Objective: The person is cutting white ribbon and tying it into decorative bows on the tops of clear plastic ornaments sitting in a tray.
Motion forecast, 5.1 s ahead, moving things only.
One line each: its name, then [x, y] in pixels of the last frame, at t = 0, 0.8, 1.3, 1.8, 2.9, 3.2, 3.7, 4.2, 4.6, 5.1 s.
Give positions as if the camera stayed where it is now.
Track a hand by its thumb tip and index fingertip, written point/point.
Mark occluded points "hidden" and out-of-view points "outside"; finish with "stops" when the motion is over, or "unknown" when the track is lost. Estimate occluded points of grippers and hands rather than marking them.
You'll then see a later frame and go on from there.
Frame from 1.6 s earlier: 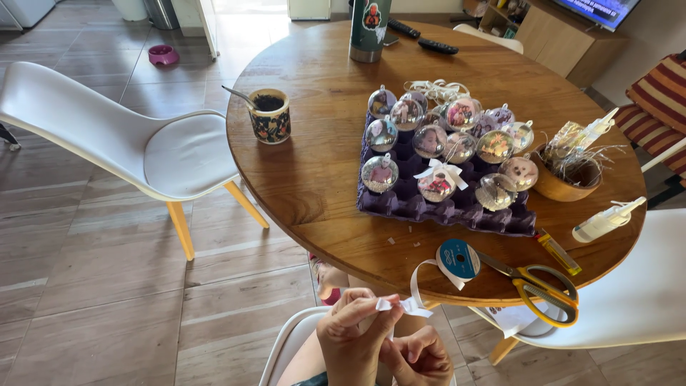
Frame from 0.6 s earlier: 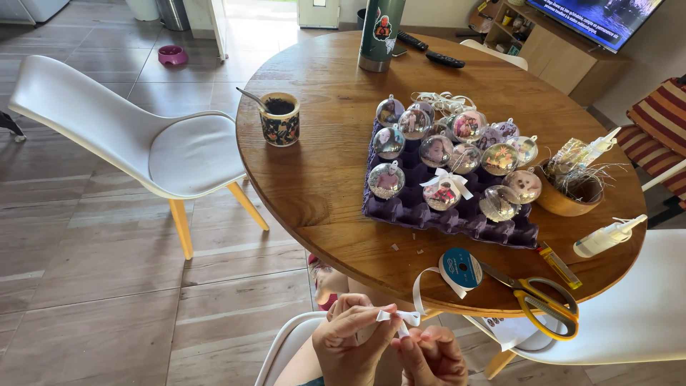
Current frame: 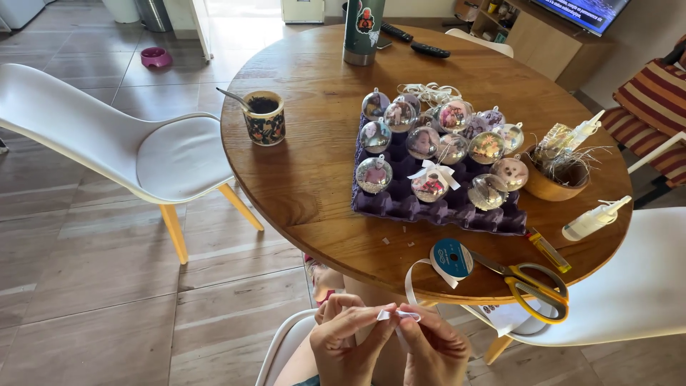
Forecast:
white ribbon bow: [397, 315] [395, 315] [388, 311] [386, 315] [402, 316] [412, 315] [410, 316] [395, 316] [393, 309] [385, 306]
left hand: [397, 316]/[393, 307] [382, 307]/[381, 308] [395, 317]/[389, 309] [391, 318]/[386, 316] [395, 314]/[392, 317] [400, 319]/[397, 319] [398, 312]/[401, 318] [386, 310]/[386, 310] [390, 317]/[384, 302] [388, 312]/[386, 309]
right hand: [403, 323]/[407, 309] [410, 317]/[408, 317] [406, 316]/[407, 316] [407, 321]/[404, 314] [397, 319]/[397, 314] [404, 317]/[402, 316] [403, 321]/[398, 314] [414, 315]/[406, 313] [417, 310]/[413, 309] [392, 322]/[414, 292]

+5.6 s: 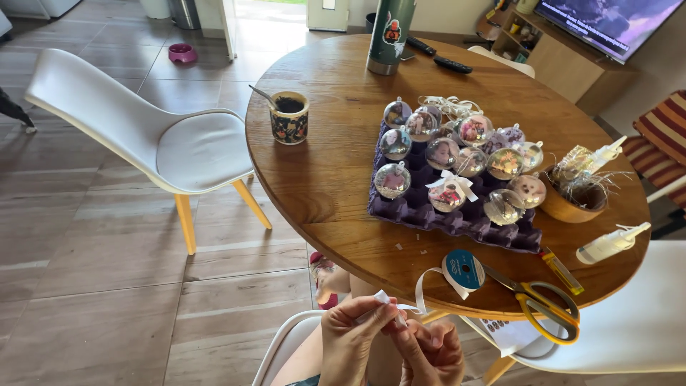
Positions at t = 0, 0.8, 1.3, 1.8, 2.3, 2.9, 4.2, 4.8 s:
white ribbon bow: [393, 307] [420, 327] [431, 327] [430, 326] [432, 326] [425, 328] [407, 313] [400, 309]
left hand: [397, 306]/[398, 303] [417, 326]/[416, 323] [420, 331]/[418, 326] [429, 328]/[422, 323] [421, 330]/[419, 335] [424, 328]/[421, 322] [401, 305]/[399, 303] [410, 310]/[413, 304]
right hand: [401, 333]/[427, 346] [406, 333]/[417, 318] [420, 326]/[421, 326] [418, 325]/[419, 325] [423, 329]/[421, 327] [413, 332]/[418, 326] [425, 315]/[424, 311] [414, 312]/[417, 308]

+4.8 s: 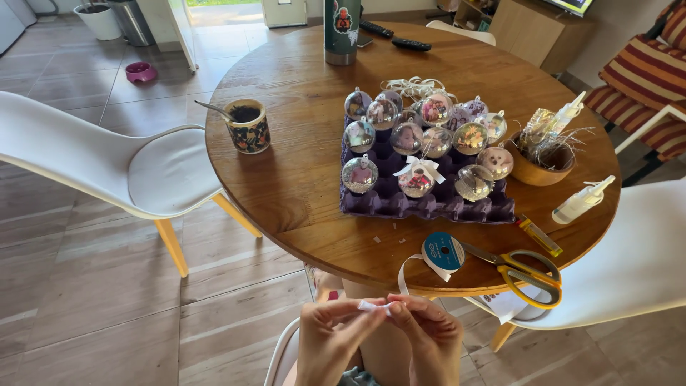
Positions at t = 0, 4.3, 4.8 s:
white ribbon bow: [376, 307] [330, 214] [330, 214]
clear ornament with purple figure photo: [359, 175] [364, 118] [349, 131]
left hand: [383, 308]/[386, 301] [371, 140]/[359, 111] [357, 156]/[347, 121]
right hand: [393, 307]/[395, 301] [470, 192]/[480, 157] [398, 127]/[407, 105]

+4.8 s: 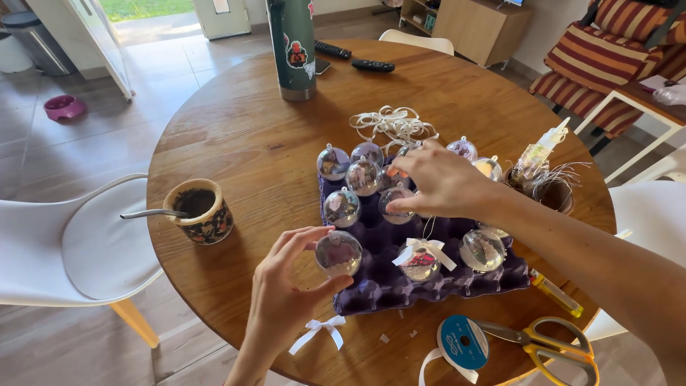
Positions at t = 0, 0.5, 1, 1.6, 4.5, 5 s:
clear ornament with purple figure photo: [338, 253] [318, 254] [296, 268] [322, 247] [389, 236] [389, 236]
clear ornament with girl's face photo: [397, 205] [390, 206] [351, 264] [358, 268] stops
left hand: [352, 280]/[331, 232] [333, 280]/[308, 231] [314, 294]/[286, 244] [345, 275]/[315, 223] unknown
right hand: [390, 211]/[394, 176] [384, 223]/[381, 191] [350, 293]/[337, 249] [378, 264]/[361, 210] [533, 170]/[526, 172] [525, 158]/[528, 154]

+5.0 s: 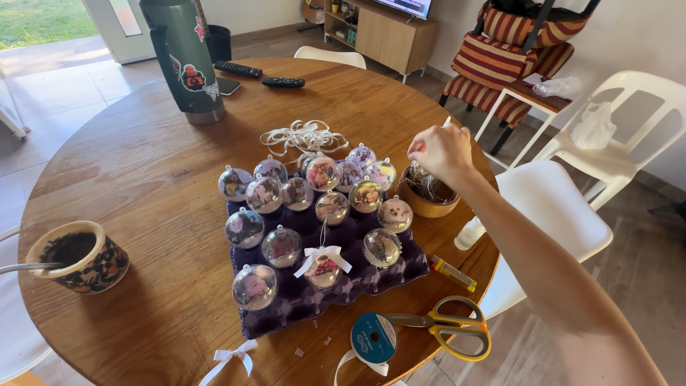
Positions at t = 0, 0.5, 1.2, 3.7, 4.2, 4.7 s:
clear ornament with girl's face photo: [255, 286] [255, 286] [255, 286] outside [234, 310] [260, 297]
thin silver thread: [413, 164] [373, 217] [249, 383] hidden hidden hidden
right hand: [409, 156]/[411, 152] [429, 122]/[423, 116] [250, 383]/[251, 384] unknown

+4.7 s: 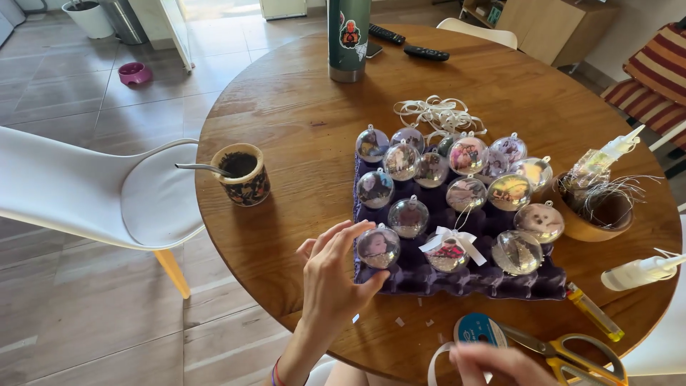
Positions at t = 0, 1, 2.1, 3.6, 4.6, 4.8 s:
clear ornament with girl's face photo: [377, 247] [367, 227] stops
left hand: [387, 272]/[372, 228] [362, 207]/[372, 205] [370, 212]/[369, 213] [367, 194]/[365, 198] stops

